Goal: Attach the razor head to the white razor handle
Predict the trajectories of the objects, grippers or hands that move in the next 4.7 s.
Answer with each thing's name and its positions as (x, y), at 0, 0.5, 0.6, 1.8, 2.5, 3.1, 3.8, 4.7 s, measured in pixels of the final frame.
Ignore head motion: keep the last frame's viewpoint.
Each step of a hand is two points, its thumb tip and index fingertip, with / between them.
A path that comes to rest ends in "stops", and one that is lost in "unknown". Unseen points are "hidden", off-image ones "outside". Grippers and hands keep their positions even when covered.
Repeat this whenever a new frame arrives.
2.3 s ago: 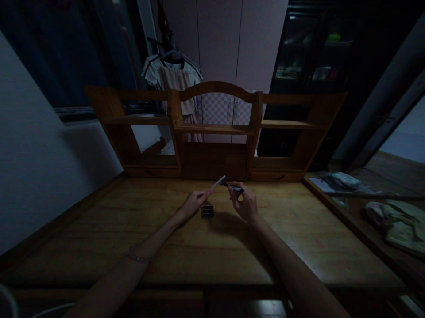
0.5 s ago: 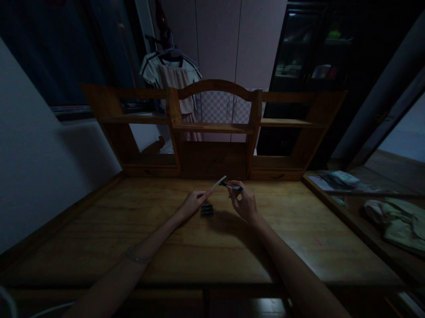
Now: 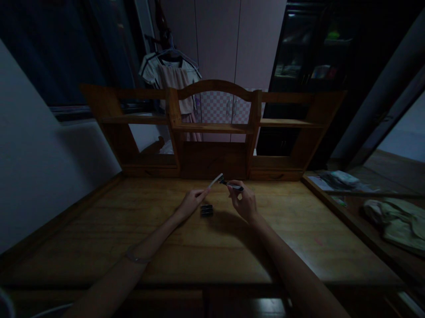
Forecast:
right hand: (231, 189)/(229, 185) (230, 190)/(229, 186) (230, 190)/(229, 185) (229, 190)/(225, 183) (233, 187)/(231, 176) (234, 184)/(230, 194) stops

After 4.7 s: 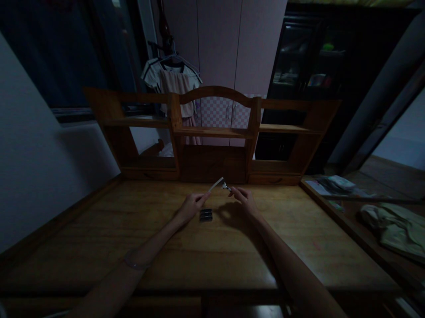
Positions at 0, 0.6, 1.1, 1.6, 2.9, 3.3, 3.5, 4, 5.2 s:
white toothbrush: (209, 191) (210, 192) (207, 190) (193, 195) hidden (171, 216) stops
dark razor head: (206, 211) (206, 211) (206, 211) (206, 211) (209, 210) (214, 191) (209, 187) (212, 193) (216, 195)
left hand: (209, 195)/(202, 205) (210, 196)/(202, 206) (207, 194)/(205, 203) (196, 194)/(190, 207) (207, 219)/(207, 215) (214, 197)/(211, 197) (210, 191)/(210, 191) (210, 197)/(209, 198) (217, 199)/(216, 193)

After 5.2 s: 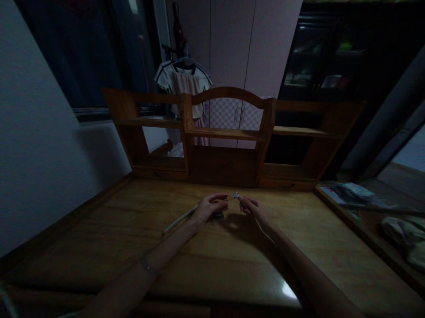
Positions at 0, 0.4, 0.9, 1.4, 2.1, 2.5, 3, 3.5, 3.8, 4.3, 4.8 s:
razor handle: (242, 201) (241, 204) (239, 207) stops
dark razor head: (227, 198) (227, 199) (227, 202) stops
right hand: (242, 198)/(243, 210) (239, 202)/(242, 213) (238, 206)/(242, 216) (237, 206)/(242, 218) (237, 206)/(241, 217) (237, 208)/(242, 219) (237, 210)/(242, 220) (237, 209)/(240, 220) (237, 208)/(240, 219) (237, 207)/(240, 217) (237, 206)/(238, 216)

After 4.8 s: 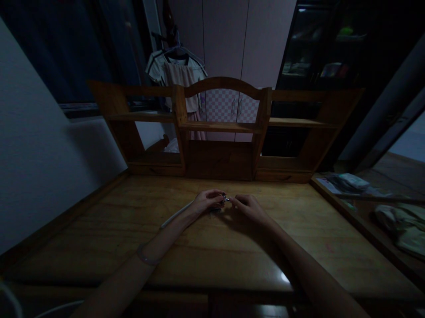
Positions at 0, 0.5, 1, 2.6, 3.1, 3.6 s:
white toothbrush: (179, 212) (179, 212) (179, 212) (201, 210) (240, 214) (242, 203)
razor handle: (235, 201) (235, 202) (235, 201) (243, 192) (269, 183) (311, 200)
dark razor head: (224, 197) (223, 197) (223, 198) (236, 183) (262, 174) (301, 191)
clear tray of razor cartridges: (215, 211) (215, 211) (215, 211) (215, 211) (243, 206) (254, 201)
left hand: (224, 198)/(225, 195) (223, 196)/(225, 193) (223, 196)/(224, 193) (203, 205)/(201, 208) (246, 210)/(241, 211) (245, 200)/(239, 202)
right hand: (233, 199)/(234, 209) (231, 201)/(234, 208) (231, 202)/(233, 208) (242, 191)/(240, 195) (266, 181)/(265, 186) (307, 198)/(304, 205)

